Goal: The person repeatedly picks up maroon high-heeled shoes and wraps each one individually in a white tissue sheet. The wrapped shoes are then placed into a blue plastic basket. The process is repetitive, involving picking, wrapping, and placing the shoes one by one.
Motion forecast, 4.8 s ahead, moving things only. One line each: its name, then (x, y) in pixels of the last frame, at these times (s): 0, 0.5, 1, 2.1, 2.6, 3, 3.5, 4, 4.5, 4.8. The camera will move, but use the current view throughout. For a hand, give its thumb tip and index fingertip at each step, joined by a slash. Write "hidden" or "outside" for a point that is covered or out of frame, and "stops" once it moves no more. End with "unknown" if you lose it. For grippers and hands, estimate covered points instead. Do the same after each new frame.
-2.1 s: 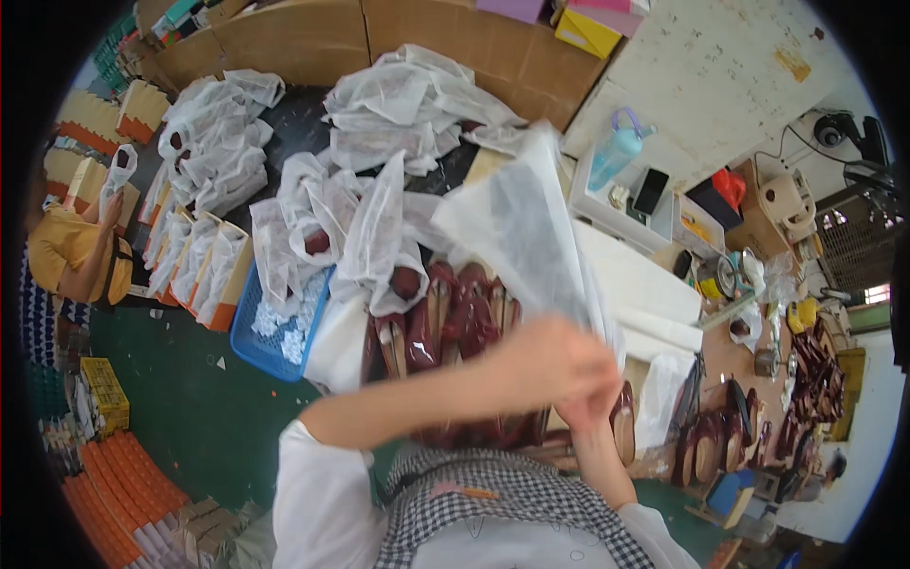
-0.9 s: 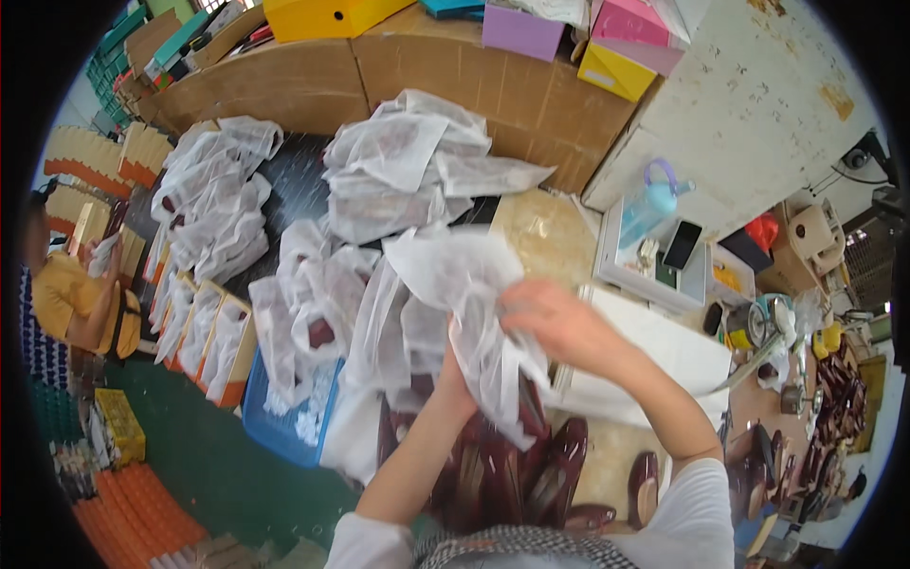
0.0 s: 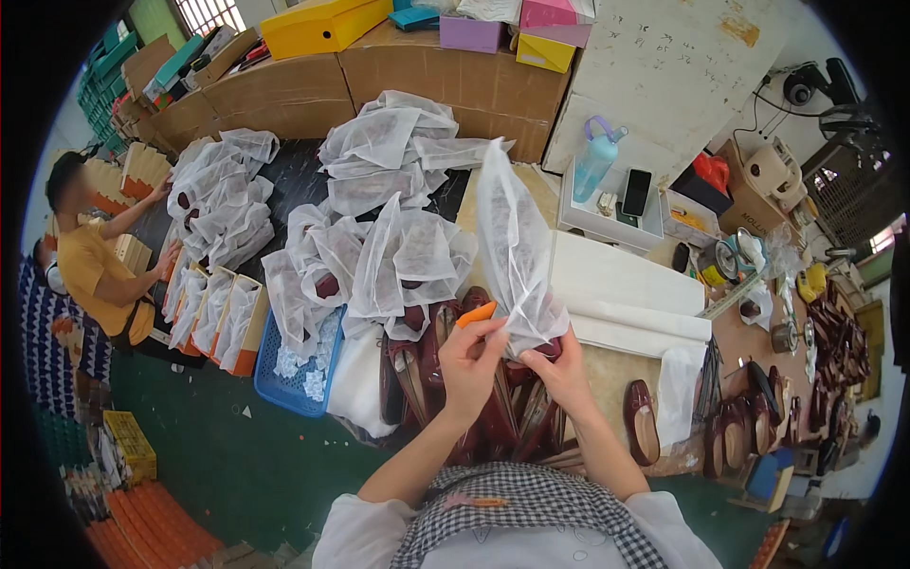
maroon shoe in white bag: (515, 256) (513, 283) (550, 264) (495, 227) stops
maroon shoe in white bag: (377, 189) (377, 189) (377, 189) (374, 182) (400, 209) (449, 235) (384, 242) (336, 183) (428, 233) (418, 226)
maroon shoe in white bag: (373, 139) (373, 139) (373, 139) (373, 139) (373, 139) (373, 139) (373, 139) (373, 139) (373, 139) (397, 154)
left hand: (503, 336)/(498, 313) (460, 219)/(459, 218) (520, 207)/(518, 209) (387, 204)/(382, 177) (415, 209)/(420, 214) (490, 328)/(451, 277) (373, 183)/(375, 180) (356, 129)/(364, 130) (424, 220)/(426, 214) (377, 167)/(385, 140)
right hand: (523, 348)/(535, 307) (608, 372)/(568, 347) (623, 374)/(590, 343) (503, 258)/(501, 248) (451, 295)/(443, 258) (529, 307)/(511, 293) (500, 323)/(458, 313) (456, 280)/(410, 264) (472, 292)/(483, 266) (486, 289)/(493, 266)

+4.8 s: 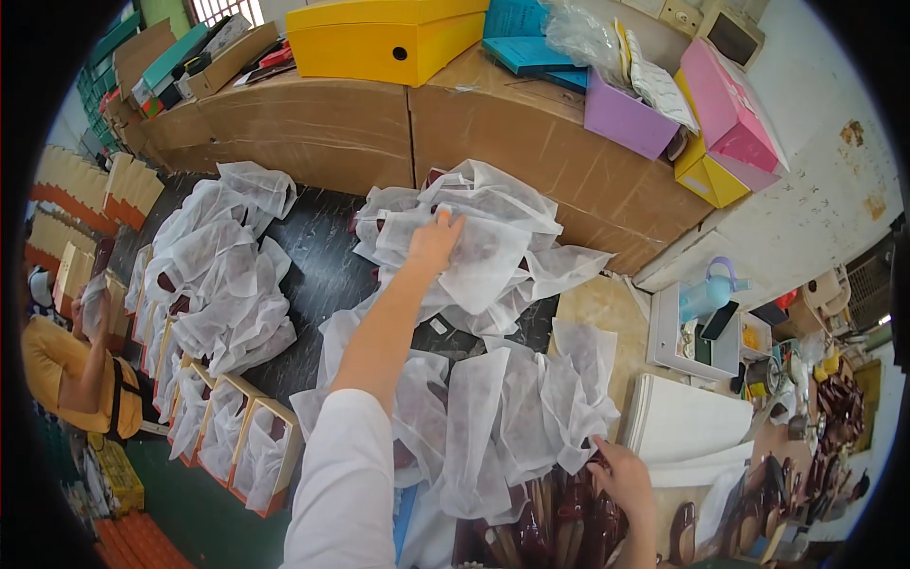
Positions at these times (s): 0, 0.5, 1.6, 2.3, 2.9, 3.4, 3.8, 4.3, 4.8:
maroon shoe in white bag: (476, 256) (477, 294) (537, 485) (594, 520) (548, 432) (566, 439) hidden hidden hidden
maroon shoe in white bag: hidden hidden hidden hidden (498, 325) (470, 254) (522, 427) (655, 509) (672, 537)
left hand: (442, 265)/(453, 225) (464, 296)/(439, 253) (511, 477)/(513, 466) (606, 507)/(595, 484) (497, 338)/(507, 307) (478, 297)/(461, 260) (501, 421)/(501, 402) outside (736, 519)/(715, 488)
right hand: (594, 465)/(602, 437) (520, 501)/(517, 480) (613, 538)/(569, 529) (655, 548)/(615, 550) (564, 490)/(571, 462) (598, 499)/(605, 475) (573, 555)/(633, 521) (649, 561)/(625, 541) (692, 559)/outside

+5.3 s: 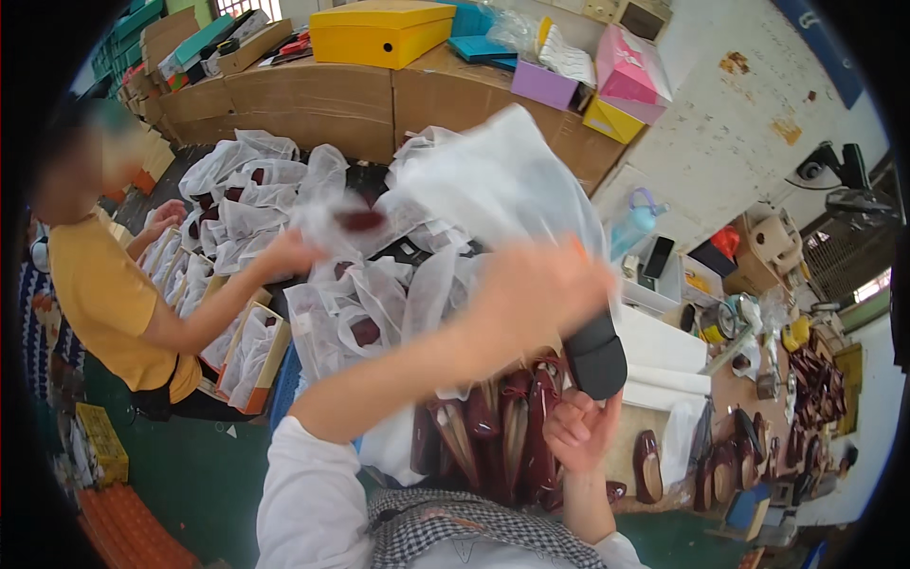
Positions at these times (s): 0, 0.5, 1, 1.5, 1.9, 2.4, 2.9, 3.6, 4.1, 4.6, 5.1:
maroon shoe in white bag: (547, 249) (488, 309) (481, 312) (481, 312) (481, 312) (481, 312) (481, 312) hidden hidden hidden hidden
maroon shoe in white bag: (378, 223) (378, 223) (377, 186) (427, 319) (490, 334) (476, 342) (532, 456) (482, 356) (535, 314) (559, 352) (540, 338)
left hand: (593, 305)/(594, 294) (429, 258)/(425, 235) (400, 200)/(380, 191) (436, 307)/(435, 307) (458, 335)/(485, 324) (447, 326)/(479, 320) (520, 491)/(503, 483) (480, 378)/(482, 369) (543, 336)/(539, 327) (557, 299)/(558, 289) (558, 448)/(573, 443)
right hand: (620, 380)/(583, 367) (500, 375)/(507, 361) (530, 368)/(533, 342) (471, 416)/(487, 367) (508, 429)/(543, 369) (509, 432)/(528, 398) (587, 491)/(582, 492) (533, 426)/(505, 423) (532, 444)/(525, 425) (617, 468)/(599, 483) (563, 427)/(545, 422)

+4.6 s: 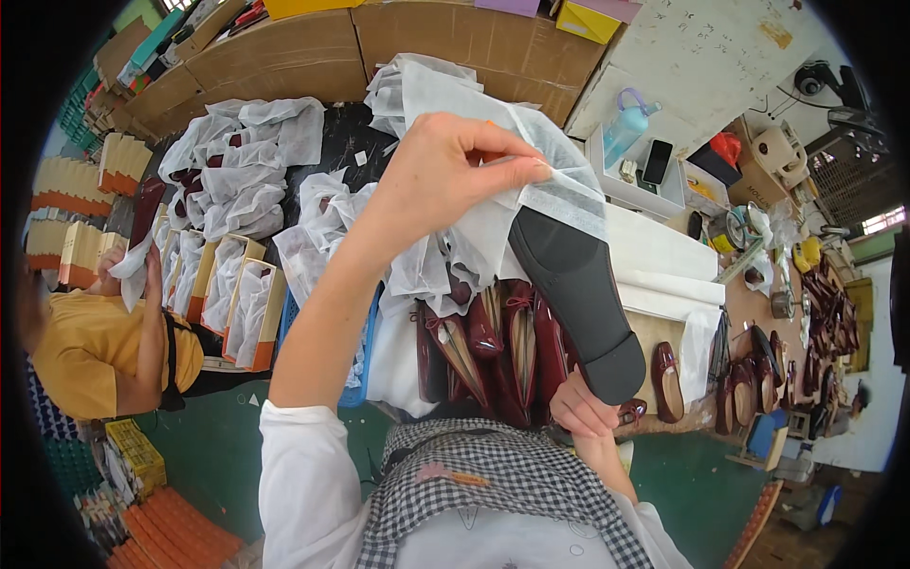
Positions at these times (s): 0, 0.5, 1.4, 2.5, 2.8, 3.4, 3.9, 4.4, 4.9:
maroon shoe in white bag: (547, 249) (531, 243) (441, 234) (441, 234) hidden hidden hidden hidden hidden
maroon shoe in white bag: hidden (458, 111) (448, 123) (506, 207) (474, 255) (533, 227) (492, 210) (491, 212) hidden
maroon shoe in white bag: hidden hidden hidden (410, 100) (410, 100) (410, 100) (410, 100) (426, 102) (481, 179)
left hand: (520, 173)/(521, 164) (555, 349)/(571, 341) (460, 138)/(462, 127) (503, 321)/(483, 295) (457, 198)/(451, 202) (533, 141)/(516, 141) (478, 213)/(472, 204) (406, 125)/(398, 104) (479, 196)/(441, 172)
right hand: (625, 370)/(606, 388) (564, 332)/(545, 328) (635, 331)/(632, 320) (557, 294)/(527, 278) (572, 321)/(521, 313) (599, 323)/(557, 302) (501, 274)/(516, 243) (566, 272)/(566, 253) (491, 286)/(514, 243)

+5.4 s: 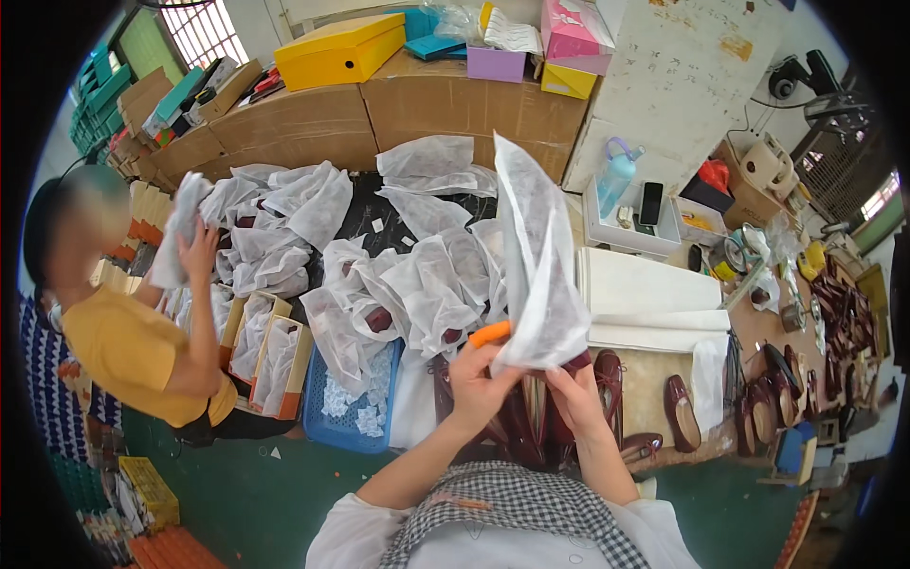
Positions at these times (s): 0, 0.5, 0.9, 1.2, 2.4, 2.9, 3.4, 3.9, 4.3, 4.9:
maroon shoe in white bag: (537, 263) (512, 273) (542, 251) (527, 248) hidden hidden hidden hidden hidden hidden
maroon shoe in white bag: (427, 212) (427, 212) (427, 212) (427, 212) (467, 243) (509, 313) (565, 288) (538, 305) (576, 278) (545, 275)
left hand: (521, 358)/(508, 336) (517, 206)/(499, 200) (568, 186)/(544, 174) (563, 363)/(559, 352) (454, 198)/(450, 194) (464, 237)/(494, 243) (567, 383)/(525, 304) (489, 244)/(484, 243) (546, 202)/(531, 202) (564, 385)/(564, 375)
right hand: (549, 368)/(552, 325) (632, 370)/(577, 354) (646, 376)/(587, 337) (552, 345)/(549, 318) (513, 328)/(514, 281) (619, 362)/(625, 338) (555, 376)/(568, 338) (646, 380)/(577, 354) (661, 371)/(593, 346) (545, 342)/(552, 321)

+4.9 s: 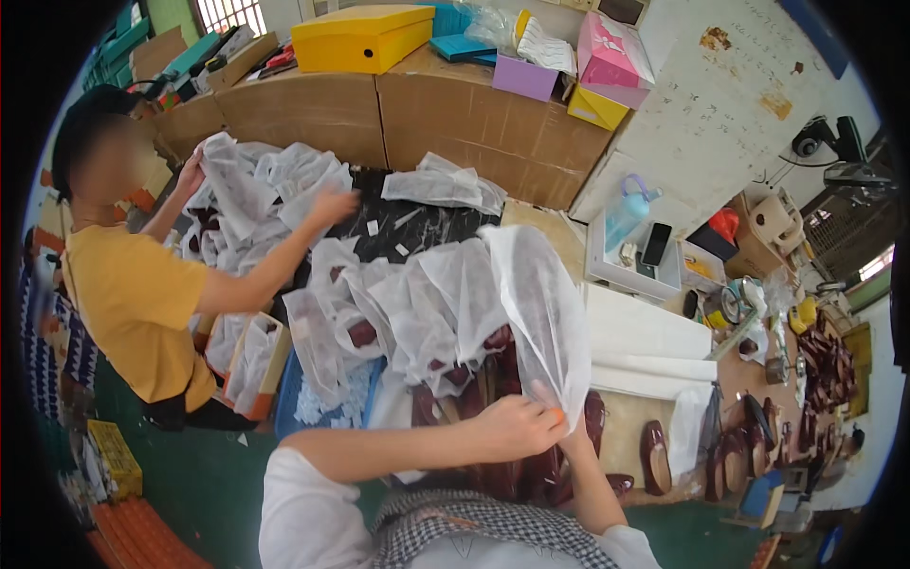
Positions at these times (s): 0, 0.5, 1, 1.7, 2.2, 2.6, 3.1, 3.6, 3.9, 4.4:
maroon shoe in white bag: (545, 320) (481, 292) (509, 289) (509, 289) (509, 289) (509, 289) (509, 289) (509, 289) (483, 301) (451, 315)
maroon shoe in white bag: (434, 191) (452, 182) (461, 167) (468, 353) (506, 357) (547, 336) (585, 410) (539, 335) (495, 292) (524, 301)
left hand: (549, 436)/(550, 426) (483, 206)/(487, 198) (472, 163)/(465, 164) (413, 311)/(456, 298) (481, 362)/(467, 300) (496, 399)/(493, 370) (582, 314)/(579, 314) (586, 463)/(590, 453) (377, 360)/(364, 338) (361, 312)/(341, 299)
right hand: (533, 385)/(543, 362) (507, 365)/(503, 334) (573, 339)/(586, 313) (580, 402)/(585, 379) (541, 430)/(557, 390) (583, 392)/(576, 363) (631, 459)/(606, 448) (572, 414)/(562, 386) (480, 343)/(485, 326) (544, 309)/(530, 320)

